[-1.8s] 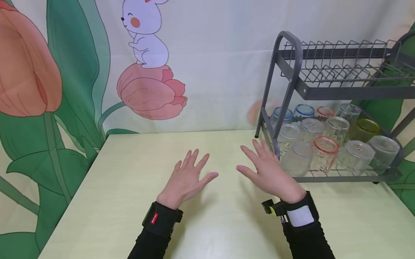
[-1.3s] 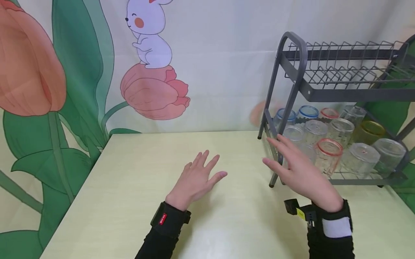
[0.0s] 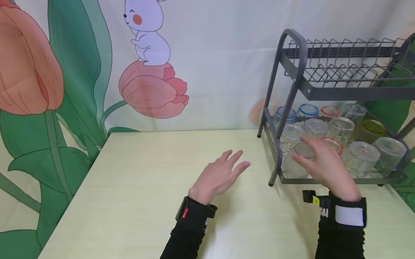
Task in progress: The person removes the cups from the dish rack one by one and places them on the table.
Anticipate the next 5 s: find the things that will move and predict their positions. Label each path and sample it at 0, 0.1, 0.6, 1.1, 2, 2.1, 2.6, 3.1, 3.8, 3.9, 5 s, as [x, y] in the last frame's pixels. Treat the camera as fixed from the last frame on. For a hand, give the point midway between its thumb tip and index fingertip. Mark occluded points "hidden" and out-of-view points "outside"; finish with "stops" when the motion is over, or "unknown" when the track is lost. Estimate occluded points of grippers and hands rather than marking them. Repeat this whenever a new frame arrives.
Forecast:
frosted textured glass cup: [298, 159] [298, 159] [299, 159] [304, 156] [270, 156] [267, 156] [261, 153] [256, 153] [217, 143] [213, 143] [180, 144]
pink transparent glass cup: [331, 146] [331, 146] [331, 146] [331, 146] [331, 146] [331, 146] [331, 146] [331, 146] [331, 146] [331, 146] [316, 153]
left hand: [236, 154] [238, 154] [240, 154] [239, 157] [244, 159] [244, 158] [241, 152] [233, 148] [206, 140] [202, 139] [178, 141]
right hand: [282, 144] [281, 145] [282, 145] [289, 140] [267, 139] [265, 140] [263, 141] [257, 142] [286, 135] [293, 134] [309, 141]

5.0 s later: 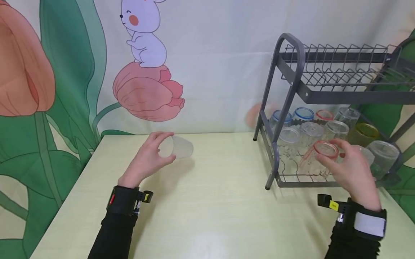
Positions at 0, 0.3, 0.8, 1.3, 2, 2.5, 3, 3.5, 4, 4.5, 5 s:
frosted textured glass cup: [176, 147] [165, 146] [143, 150] [130, 151] [129, 152] [129, 152] [129, 153] [124, 152] stops
pink transparent glass cup: [318, 158] [318, 157] [318, 157] [315, 157] [314, 157] [314, 157] [314, 157] [320, 154] [317, 148] [293, 145] [269, 140]
left hand: [174, 144] [164, 141] [146, 141] [135, 142] [134, 141] [133, 140] [135, 140] [136, 137] [140, 134] [165, 142] [183, 145]
right hand: [306, 144] [305, 146] [304, 147] [302, 148] [302, 147] [302, 148] [302, 147] [308, 142] [312, 137] [293, 133] [269, 132]

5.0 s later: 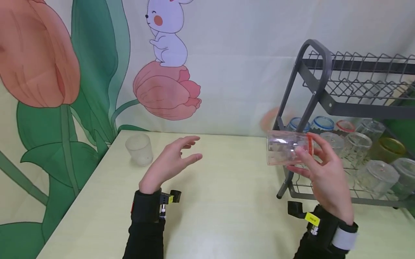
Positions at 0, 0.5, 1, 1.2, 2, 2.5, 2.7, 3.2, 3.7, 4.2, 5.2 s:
pink transparent glass cup: [290, 148] [269, 146] [257, 149] [252, 150] [254, 149] [239, 147] [230, 147] [219, 141] [206, 138] [188, 140] [177, 144]
left hand: [197, 146] [215, 146] [223, 144] [226, 145] [227, 148] [223, 148] [220, 148] [210, 145] [199, 143] [186, 142] [172, 141]
right hand: [287, 138] [268, 140] [258, 144] [254, 144] [248, 144] [256, 143] [267, 142] [292, 140] [295, 138] [290, 135] [285, 141]

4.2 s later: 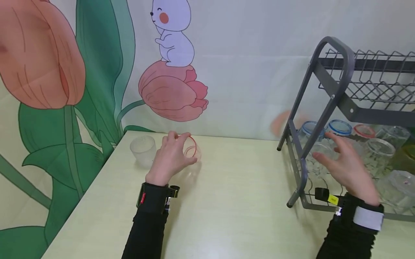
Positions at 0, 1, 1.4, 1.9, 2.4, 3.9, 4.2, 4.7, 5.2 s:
pink transparent glass cup: [190, 150] [178, 152] [180, 152] [177, 152] [166, 152] stops
smooth clear glass cup: [318, 159] [318, 159] [318, 159] [318, 159] [319, 160] [297, 170] [276, 162] [259, 156] [244, 152]
left hand: [191, 145] [177, 143] [177, 143] [177, 144] [179, 144] [203, 142] [211, 142] [223, 143] [227, 142]
right hand: [302, 139] [297, 145] [296, 145] [297, 148] [298, 149] [298, 155] [281, 151] [264, 146] [253, 146]

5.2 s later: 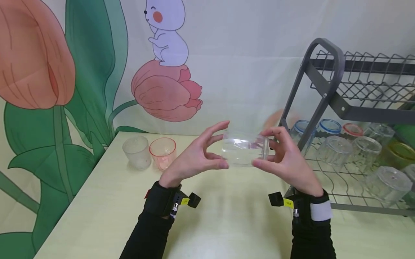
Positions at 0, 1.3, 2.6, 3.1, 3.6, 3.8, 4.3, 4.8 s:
smooth clear glass cup: [245, 150] [240, 145] [218, 146] [210, 149] [199, 149] [197, 149] stops
left hand: [223, 141] [219, 140] [211, 140] [205, 143] [200, 146] [199, 146] stops
right hand: [248, 146] [260, 144] unknown

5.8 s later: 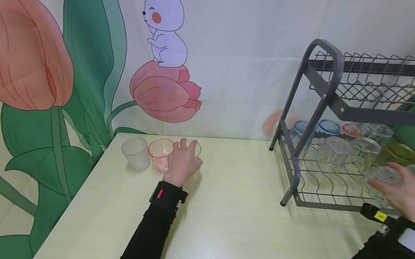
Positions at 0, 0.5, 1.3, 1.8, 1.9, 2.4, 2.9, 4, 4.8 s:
faceted clear glass tumbler: [382, 182] [381, 182] [383, 178] [392, 174] [387, 172] [344, 165] [314, 155] [255, 151] [240, 151]
left hand: [194, 148] [196, 147] [197, 144] [203, 143] [204, 142] [209, 141] [215, 141] [230, 148] [226, 148]
right hand: [358, 165] [357, 165] [361, 159] [369, 157] [367, 157] [338, 155] [311, 147] [257, 140] [260, 141]

